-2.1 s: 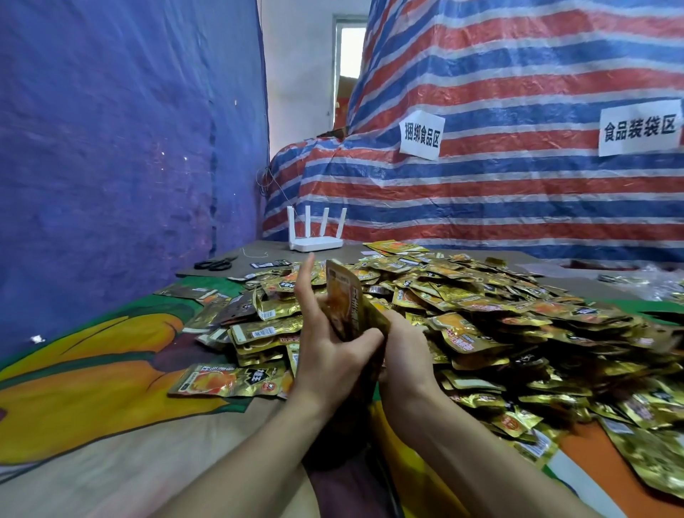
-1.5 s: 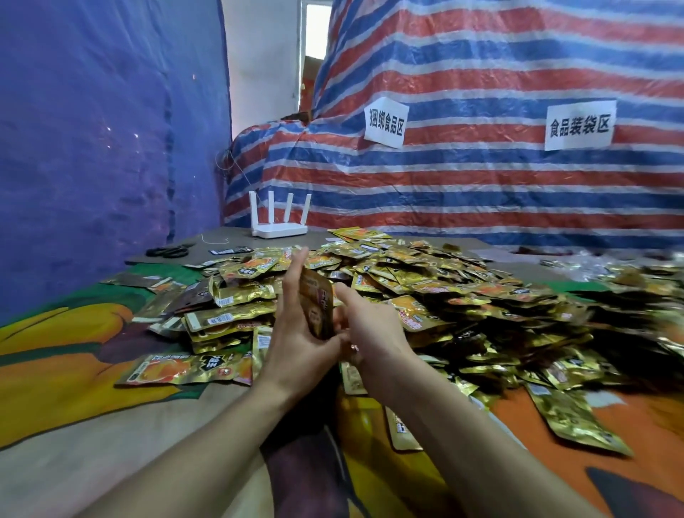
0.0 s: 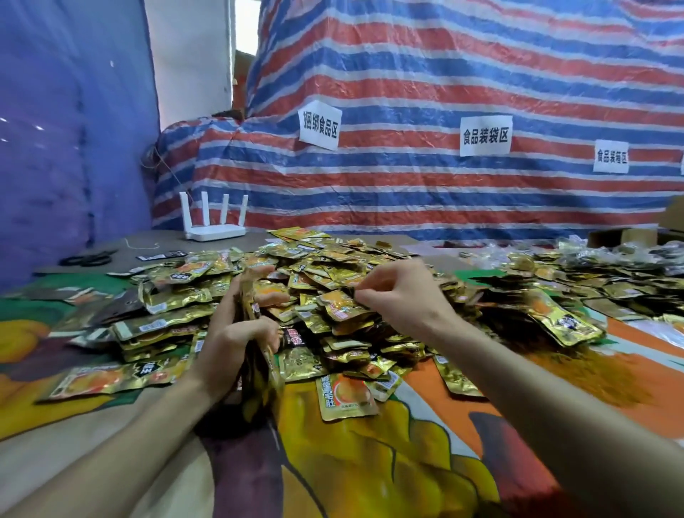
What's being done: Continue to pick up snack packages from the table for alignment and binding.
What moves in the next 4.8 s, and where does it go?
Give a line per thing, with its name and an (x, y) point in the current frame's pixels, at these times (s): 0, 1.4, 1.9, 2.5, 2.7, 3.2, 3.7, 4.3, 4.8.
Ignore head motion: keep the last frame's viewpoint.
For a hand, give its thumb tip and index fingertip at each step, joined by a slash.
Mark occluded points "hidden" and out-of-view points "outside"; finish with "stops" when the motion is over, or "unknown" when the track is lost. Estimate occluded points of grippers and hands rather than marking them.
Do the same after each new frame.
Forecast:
stack of gold snack packets: (256, 352) (227, 341) (204, 312) (188, 306) (191, 305) (221, 316) (234, 305) (369, 251) hidden
left hand: (273, 338)/(282, 271) (233, 332)/(257, 312) (205, 301)/(176, 280) (173, 287)/(135, 281) (175, 287)/(144, 282) (221, 295)/(229, 279) (245, 280)/(248, 281) (278, 305)/(279, 292) (206, 328)/(202, 296)
right hand: (368, 290)/(365, 292) (292, 288)/(279, 281) (241, 322)/(247, 289) (194, 341)/(211, 290) (196, 335)/(218, 280) (230, 335)/(218, 304) (219, 345)/(241, 319) (352, 265)/(369, 250) (303, 256)/(325, 240)

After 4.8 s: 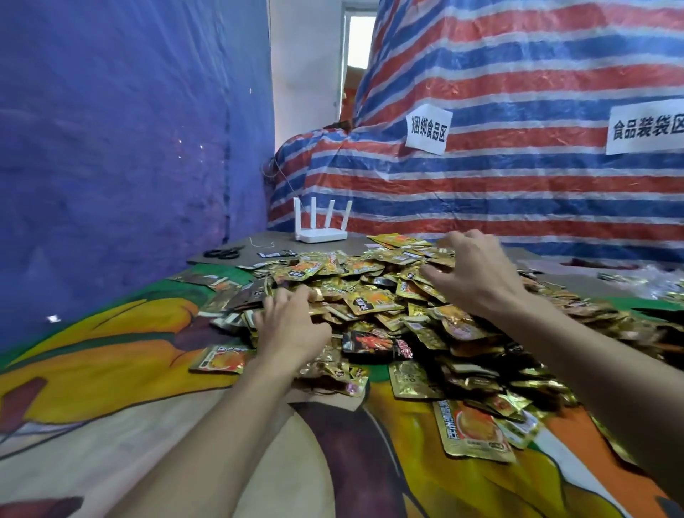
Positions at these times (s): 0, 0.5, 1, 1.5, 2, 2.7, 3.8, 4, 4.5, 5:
stack of gold snack packets: hidden hidden (310, 295) (315, 285) (331, 288) (352, 295) (319, 305) (311, 307) (341, 316) (367, 295)
left hand: (321, 328)/(319, 296) (303, 338)/(285, 299) (287, 304)/(295, 292) (293, 260)/(294, 283) (308, 260)/(303, 280) (362, 295)/(347, 284) (301, 266)/(291, 248) (301, 259)/(301, 241) (353, 320)/(347, 301) (390, 290)/(394, 290)
right hand: (423, 264)/(446, 248) (338, 328)/(334, 303) (356, 304)/(356, 315) (395, 258)/(385, 266) (410, 274)/(414, 273) (359, 297)/(352, 288) (369, 305)/(365, 294) (375, 300)/(381, 276) (350, 298)/(349, 286) (347, 285)/(369, 254)

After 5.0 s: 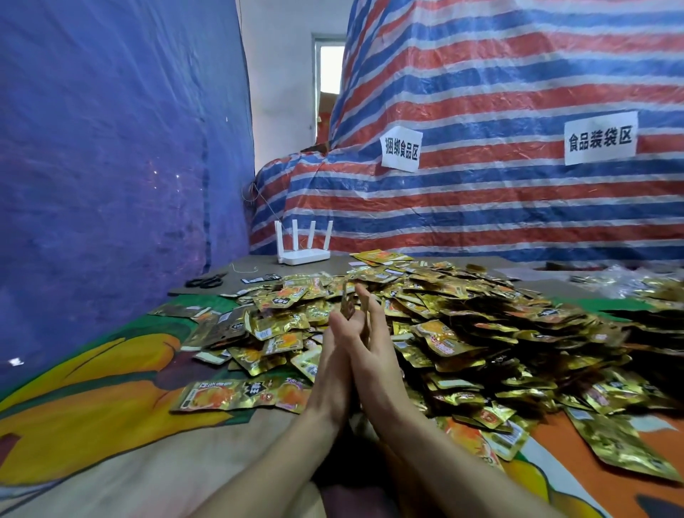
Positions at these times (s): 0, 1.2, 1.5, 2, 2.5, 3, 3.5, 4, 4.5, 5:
stack of gold snack packets: (351, 320) (354, 352) (360, 354) (368, 370) (405, 364) (385, 369) (382, 372) (363, 370) (350, 373) (311, 345)
left hand: (372, 314)/(377, 312) (388, 372)/(381, 344) (403, 372)/(359, 305) (384, 355)/(386, 302) (428, 396)/(425, 316) (405, 385)/(411, 314) (421, 387)/(399, 310) (389, 368)/(393, 331) (362, 353)/(379, 318) (310, 314)/(297, 315)
right hand: (330, 314)/(350, 279) (369, 333)/(357, 336) (379, 360)/(372, 339) (376, 358)/(375, 344) (617, 368)/(610, 371) outside outside (381, 329)/(387, 332) (426, 318)/(411, 308) (344, 372)/(349, 325)

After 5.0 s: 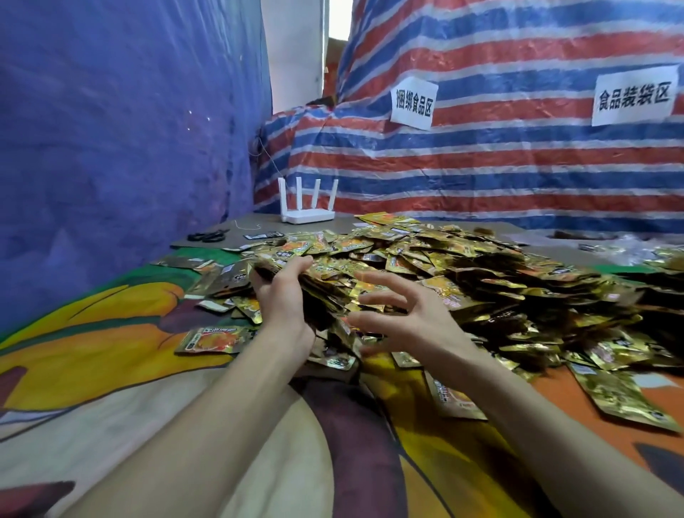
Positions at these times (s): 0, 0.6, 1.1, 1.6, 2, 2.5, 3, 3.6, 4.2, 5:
stack of gold snack packets: (315, 294) (344, 290) (358, 287) (367, 293) (348, 284) (368, 272) (523, 212) (530, 235) (537, 256) (537, 256)
thin yellow rubber band: hidden (345, 298) (360, 294) hidden hidden hidden hidden hidden hidden hidden
left hand: (315, 262)/(301, 264) (335, 255)/(332, 248) (350, 267)/(371, 279) (352, 273)/(378, 284) (354, 270)/(353, 273) (377, 261)/(375, 270) (421, 272)/(419, 265) (365, 276)/(359, 247) (293, 296)/(294, 267) (303, 295)/(288, 255)
right hand: (349, 317)/(355, 273) (327, 331)/(342, 270) (345, 324)/(359, 269) (392, 280)/(379, 284) (333, 342)/(361, 265) (366, 316)/(373, 264) (512, 236)/(529, 216) (438, 227)/(462, 205) (322, 298)/(352, 280) (329, 309)/(351, 292)

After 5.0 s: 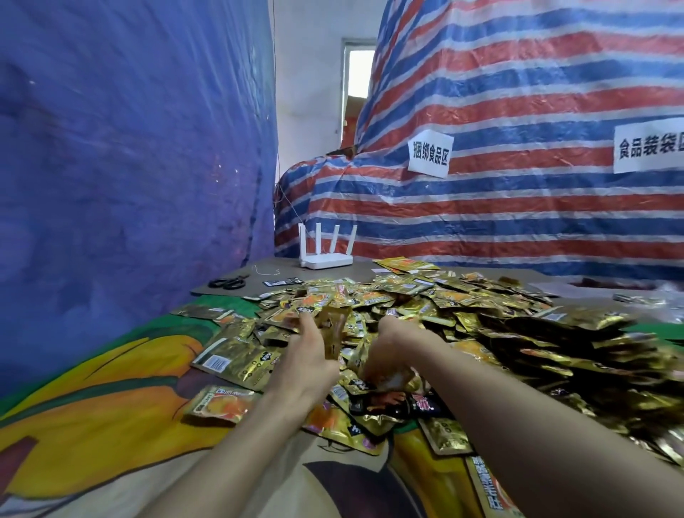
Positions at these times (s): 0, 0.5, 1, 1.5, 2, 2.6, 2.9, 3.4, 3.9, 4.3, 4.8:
stack of gold snack packets: (342, 340) (355, 327) (375, 332) (374, 350) (350, 343) (366, 363) (366, 376) (358, 368) (396, 349) (381, 356) (356, 344)
left hand: (326, 357)/(312, 314) (321, 327)/(310, 320) (329, 314)/(334, 316) (353, 318)/(362, 311) (306, 315)/(295, 313) (349, 355)/(352, 357) (365, 340)/(375, 350) (329, 349)/(328, 338) (423, 383)/(383, 299) (381, 356)/(375, 331) (396, 337)/(339, 296)
right hand: (353, 372)/(376, 353) (371, 313)/(373, 320) (439, 301)/(435, 314) (399, 320)/(390, 344) (383, 373)/(381, 363) (390, 354)/(400, 353) (365, 386)/(368, 364) (403, 368)/(393, 342) (394, 342)/(396, 328) (390, 336)/(371, 340) (381, 341)/(370, 340)

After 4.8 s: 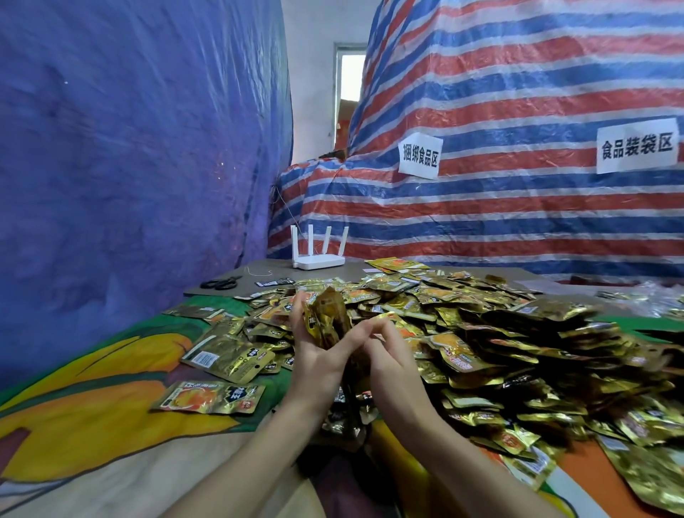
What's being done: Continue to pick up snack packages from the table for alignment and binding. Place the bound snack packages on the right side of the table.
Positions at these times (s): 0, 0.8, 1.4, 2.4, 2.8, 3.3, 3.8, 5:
stack of gold snack packets: (336, 336) (334, 357) (340, 363) (336, 354) (356, 349) (351, 349) (352, 349) (341, 374)
left hand: (371, 328)/(321, 292) (339, 304)/(337, 292) (370, 353)/(337, 290) (348, 354)/(353, 293) (365, 382)/(388, 320) (362, 376)/(381, 320) (365, 377)/(383, 318) (355, 379)/(382, 343)
right hand: (359, 333)/(349, 332) (323, 415)/(345, 371) (331, 411)/(338, 385) (517, 382)/(520, 384) outside outside outside (458, 333)/(465, 292)

